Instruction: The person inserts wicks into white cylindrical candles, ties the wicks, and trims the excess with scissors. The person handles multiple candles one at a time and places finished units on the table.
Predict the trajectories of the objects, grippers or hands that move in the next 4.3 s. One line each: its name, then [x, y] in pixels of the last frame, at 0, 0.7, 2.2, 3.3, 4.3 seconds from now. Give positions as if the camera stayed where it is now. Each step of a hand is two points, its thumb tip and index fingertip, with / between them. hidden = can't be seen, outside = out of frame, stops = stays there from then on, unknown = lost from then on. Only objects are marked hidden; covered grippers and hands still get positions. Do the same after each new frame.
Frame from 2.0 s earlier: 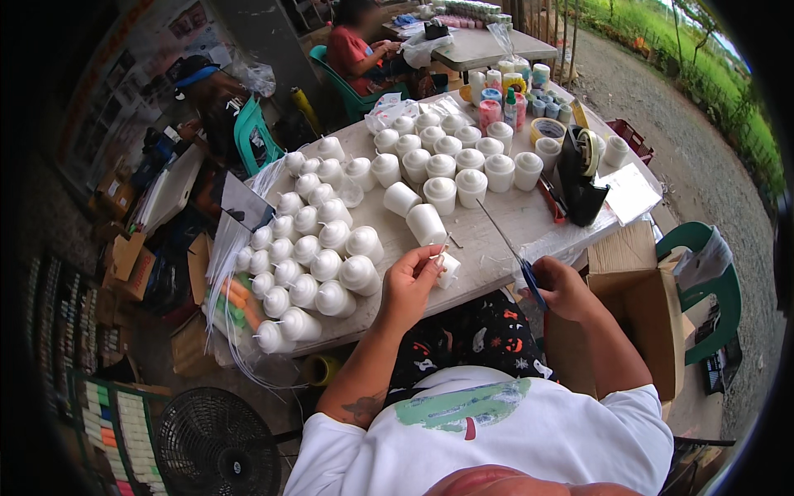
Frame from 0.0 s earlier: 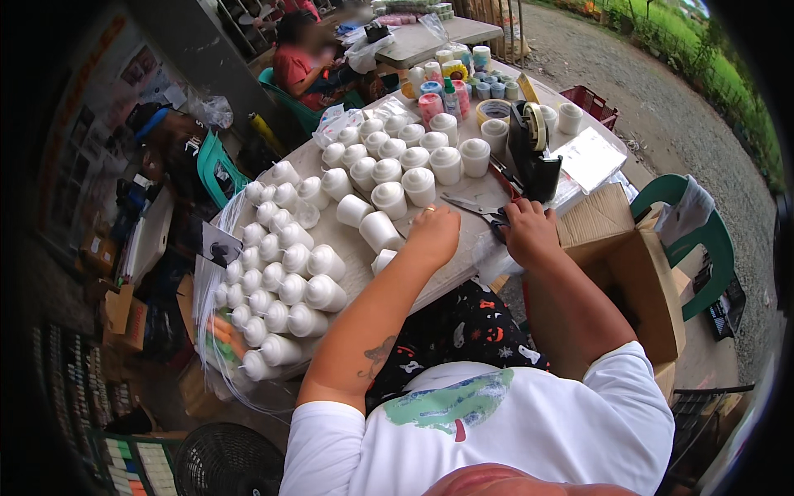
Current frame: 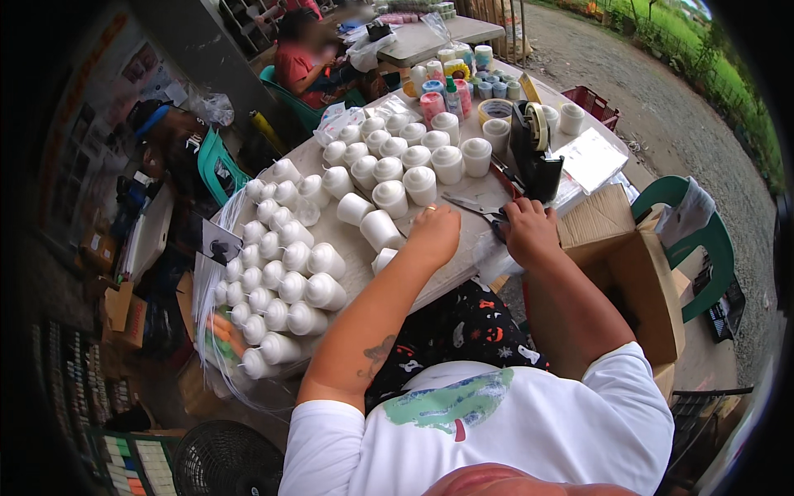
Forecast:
white cylindrical candle: [386, 263] [386, 263] [366, 269] stops
left hand: [455, 231]/[453, 228] [423, 243]/[412, 238] [412, 279]/[382, 251] [411, 278]/[389, 251] [418, 277]/[385, 249]
right hand: [503, 226]/[508, 209] [435, 253]/[430, 243] [414, 269]/[406, 261] [420, 272]/[412, 267] [415, 270]/[414, 263]

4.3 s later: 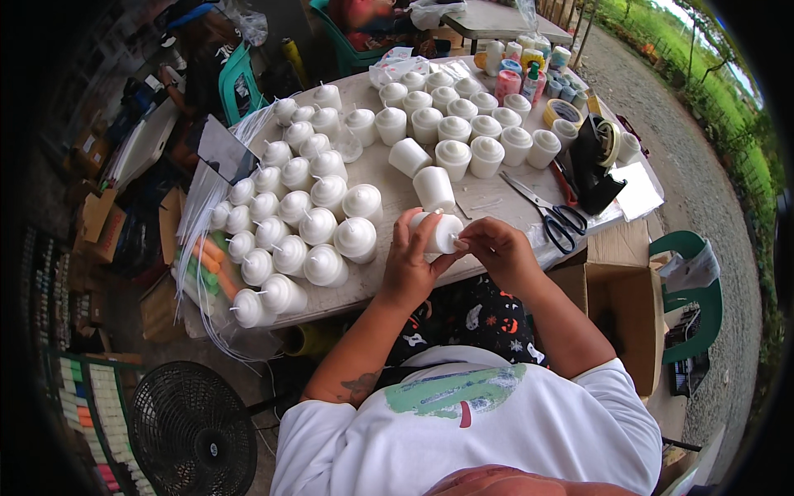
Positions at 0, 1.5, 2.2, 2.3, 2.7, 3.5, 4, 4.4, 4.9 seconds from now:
blue-handled scissors: [546, 211] [546, 211] [542, 210] [543, 209] [563, 222] [579, 236] [579, 249] [578, 238] [482, 304]
white cylindrical candle: [439, 233] [442, 238] [437, 227] [436, 227] [435, 226] [449, 229] [442, 228] [441, 229] [404, 229]
left hand: [458, 253]/[439, 215] [447, 254]/[434, 210] [447, 239]/[432, 200] [449, 238]/[432, 199] [454, 240]/[431, 201] [463, 243]/[447, 204] [459, 243]/[439, 203] [458, 243]/[439, 204] [416, 226]/[402, 208]
right hand: [461, 246]/[461, 237] [455, 245]/[449, 238] [558, 232]/[563, 216] [561, 235]/[565, 220] [556, 247]/[557, 230] [514, 255]/[528, 230] [517, 245]/[528, 222] [497, 254]/[507, 227] [497, 320]/[473, 327]

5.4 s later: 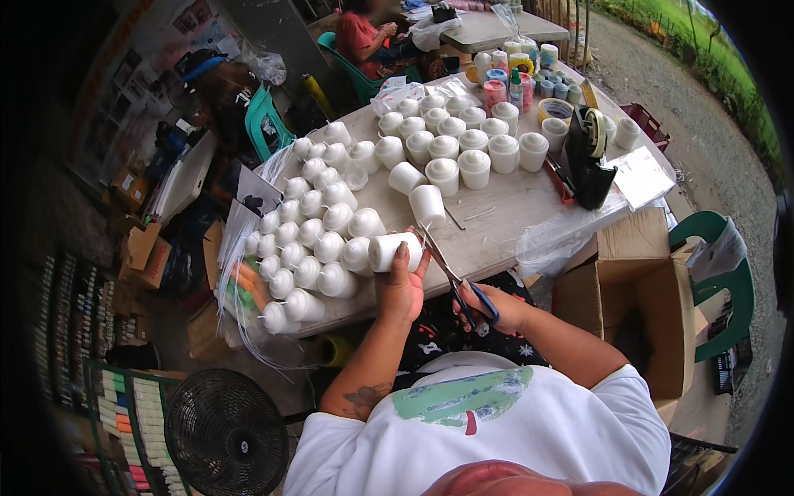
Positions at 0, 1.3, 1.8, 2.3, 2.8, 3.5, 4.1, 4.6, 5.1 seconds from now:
blue-handled scissors: [455, 283] [534, 219] stops
white cylindrical candle: [396, 253] [367, 158] [375, 188] stops
white cylindrical candle: [427, 206] [427, 206] [428, 210] [457, 225] [471, 244] [429, 237] [440, 238] [447, 232] [454, 218]
white cylindrical candle: [407, 179] [407, 179] [386, 181] [401, 184] [417, 187] stops
left hand: [402, 246]/[395, 233] [385, 188]/[402, 159] [403, 222]/[422, 194] [421, 231]/[435, 186] [464, 269]/[463, 215] [444, 259]/[420, 213] [441, 263]/[434, 214] [458, 246]/[460, 241] [465, 235]/[464, 231]
right hand: [459, 286]/[455, 308] [556, 221]/[556, 201] [430, 238]/[440, 191] [459, 252]/[466, 191] [477, 270]/[483, 217] [458, 236]/[453, 235] [471, 246]/[467, 243] [474, 237]/[476, 234] [475, 237]/[472, 231]

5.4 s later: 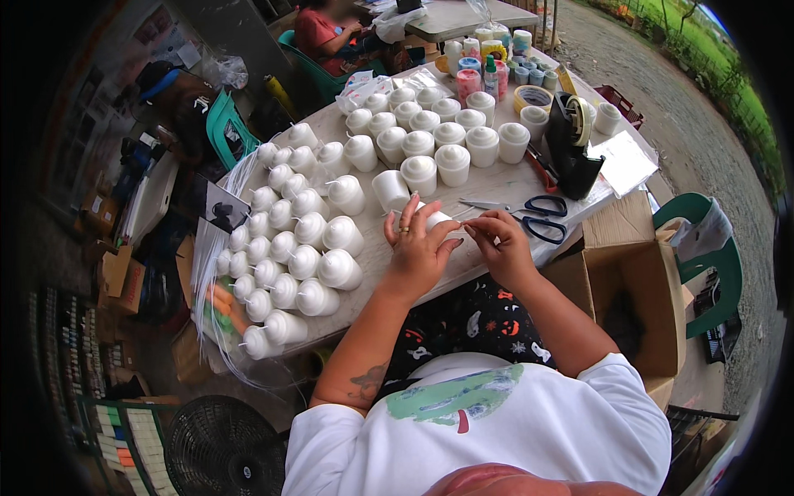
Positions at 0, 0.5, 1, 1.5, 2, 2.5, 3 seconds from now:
white cylindrical candle: [435, 223] [429, 223] [429, 224] [430, 223] [426, 218] [420, 217] [420, 217]
left hand: [453, 241]/[455, 229] [452, 244]/[451, 242] [450, 246]/[446, 242] [449, 247]/[447, 242] [442, 241]/[442, 236] stops
right hand: [469, 233]/[466, 224] [469, 234]/[469, 230] [461, 242]/[460, 242] [464, 245]/[459, 243] [453, 245]/[448, 251] [447, 255]/[449, 246] [451, 247]/[443, 249]

